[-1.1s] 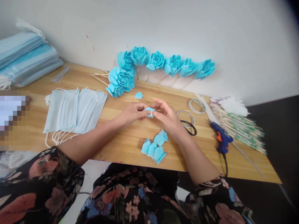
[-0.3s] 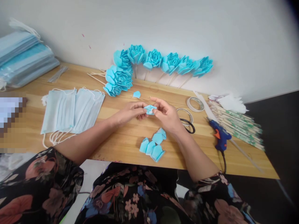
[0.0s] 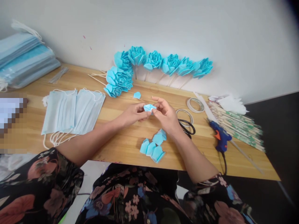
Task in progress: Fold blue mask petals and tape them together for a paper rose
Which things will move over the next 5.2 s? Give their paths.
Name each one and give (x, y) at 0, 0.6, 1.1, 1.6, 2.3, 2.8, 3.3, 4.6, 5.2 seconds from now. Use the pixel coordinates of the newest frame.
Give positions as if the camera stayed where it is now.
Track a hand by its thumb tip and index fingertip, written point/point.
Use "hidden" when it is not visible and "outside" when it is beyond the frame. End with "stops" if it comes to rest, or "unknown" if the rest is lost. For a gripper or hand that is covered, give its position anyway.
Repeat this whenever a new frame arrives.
right hand: (151, 109)/(151, 99) (150, 112)/(148, 101) (151, 111)/(149, 101) (152, 110)/(150, 100) (173, 97)/(170, 92) (166, 116)/(164, 116) (168, 112)/(166, 114) (158, 109)/(155, 112) (156, 111)/(152, 112)

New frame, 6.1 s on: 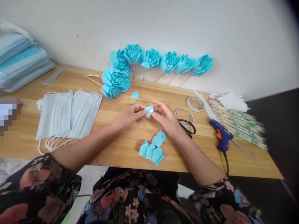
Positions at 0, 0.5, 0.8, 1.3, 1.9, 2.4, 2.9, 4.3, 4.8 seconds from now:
blue folded mask petal: (149, 111) (150, 112) (150, 112) (150, 113) (147, 121) (147, 121) (147, 121) (150, 111) (151, 114)
left hand: (151, 112)/(147, 114) (150, 115)/(146, 116) (149, 115)/(145, 116) (149, 114)/(145, 116) (147, 109)/(148, 108) (140, 99)/(138, 104) (99, 177)/(92, 191) (151, 112)/(146, 115) (152, 115)/(147, 121)
right hand: (151, 113)/(149, 101) (153, 113)/(150, 100) (155, 109)/(153, 99) (156, 108)/(154, 101) (153, 112)/(148, 111) (154, 111)/(148, 107) (151, 116)/(149, 117) (155, 112)/(151, 103) (154, 113)/(150, 107)

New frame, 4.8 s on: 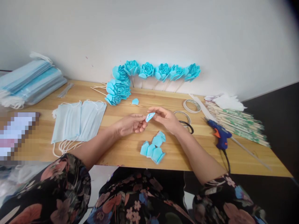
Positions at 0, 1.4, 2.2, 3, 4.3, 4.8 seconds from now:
blue folded mask petal: (150, 116) hidden (129, 101) stops
blue folded mask petal: (161, 136) (161, 136) (160, 129) (147, 113) stops
left hand: (150, 117)/(146, 123) (137, 103)/(140, 102) (155, 137)/(157, 141) (146, 113)/(142, 116) stops
right hand: (152, 116)/(149, 111) (173, 130)/(166, 127) (163, 129)/(161, 127) (154, 107)/(151, 101) (150, 114)/(150, 118) (153, 113)/(152, 114)

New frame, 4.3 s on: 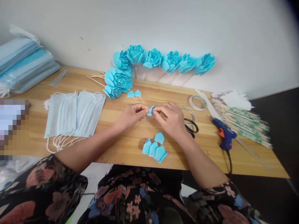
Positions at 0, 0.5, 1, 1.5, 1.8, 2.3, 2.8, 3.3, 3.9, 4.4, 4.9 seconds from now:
black scissors: (190, 127) (190, 127) (190, 127) (190, 127) (190, 127) (190, 127) (190, 127) (190, 127) (190, 127) (184, 123) (264, 137)
left hand: (150, 111)/(148, 114) (149, 110)/(147, 113) (152, 112)/(147, 116) (153, 110)/(148, 117) (153, 115)/(147, 117) (151, 114)/(147, 115) (149, 112)/(149, 112) (145, 113)/(147, 115) (144, 112)/(145, 113) (147, 108)/(148, 110) unknown
right hand: (154, 110)/(153, 114) (157, 110)/(156, 110) (153, 114)/(150, 104) (156, 111)/(153, 102) (155, 111)/(152, 102) (157, 110)/(155, 101) (155, 114)/(150, 114) (153, 116)/(149, 108) (183, 105)/(177, 98) (189, 131)/(184, 123) (244, 147)/(231, 125)

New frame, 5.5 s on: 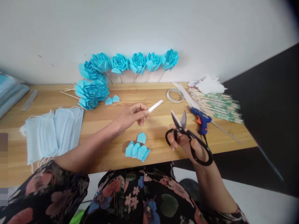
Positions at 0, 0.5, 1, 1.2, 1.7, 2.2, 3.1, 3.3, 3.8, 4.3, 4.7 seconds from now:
black scissors: (186, 138) (165, 137) (161, 133) (161, 132) (161, 132) (160, 132) (158, 133) (157, 133) (157, 131) (158, 131) (158, 138)
thin white tape roll: (155, 106) (148, 110) (150, 111) (150, 111) (149, 110) (147, 109) (142, 106) (142, 106) (145, 108) stops
small white tape piece: hidden hidden hidden hidden hidden (141, 116) (142, 120) (140, 120) (140, 119) (140, 118) (136, 125)
left hand: (150, 113)/(147, 115) (141, 114)/(140, 120) (143, 120)/(141, 122) (143, 121)/(141, 122) (143, 119)/(140, 120) (140, 116)/(139, 115) (135, 111)/(134, 118) (135, 112)/(136, 119) (140, 116)/(138, 121) (140, 116)/(138, 121) (142, 114)/(139, 116)
right hand: (192, 139)/(169, 126) (168, 135)/(149, 133) (163, 133)/(145, 130) (161, 133)/(146, 131) (160, 132)/(145, 129) (154, 134)/(144, 129) (166, 143)/(144, 132) (161, 141)/(143, 132) (159, 137)/(142, 131) (157, 130)/(143, 131) (157, 136)/(142, 136)

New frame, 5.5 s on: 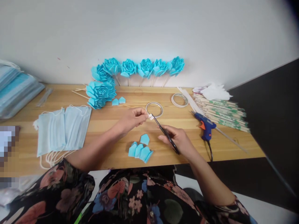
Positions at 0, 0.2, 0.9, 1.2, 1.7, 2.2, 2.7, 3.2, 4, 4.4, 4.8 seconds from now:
blue folded mask petal: (130, 121) (130, 121) (130, 121) (130, 121) (127, 117) (124, 112) (122, 109) (125, 109) (120, 109) (118, 109) (124, 111)
black scissors: (167, 135) (169, 127) stops
small white tape piece: (150, 116) (145, 117) (147, 113) (145, 110) (141, 104) (138, 99) (133, 114) (133, 114) (133, 114) (132, 112) hidden
left hand: (150, 116)/(145, 118) (145, 118)/(141, 121) (130, 106)/(130, 112) (128, 114)/(128, 118) (130, 112)/(129, 118) (131, 115)/(128, 119) (131, 114)/(129, 118) (132, 115)/(131, 119) (132, 114)/(129, 118) (130, 112)/(126, 116) (134, 114)/(129, 119)
right hand: (157, 135)/(156, 127) (173, 130)/(168, 120) (150, 114)/(148, 117) (143, 117)/(137, 112) (138, 118)/(132, 108) (139, 113)/(137, 102) (134, 115)/(134, 116) (136, 115)/(136, 116) (141, 109)/(134, 114) (151, 104)/(147, 99) (136, 114)/(136, 102)

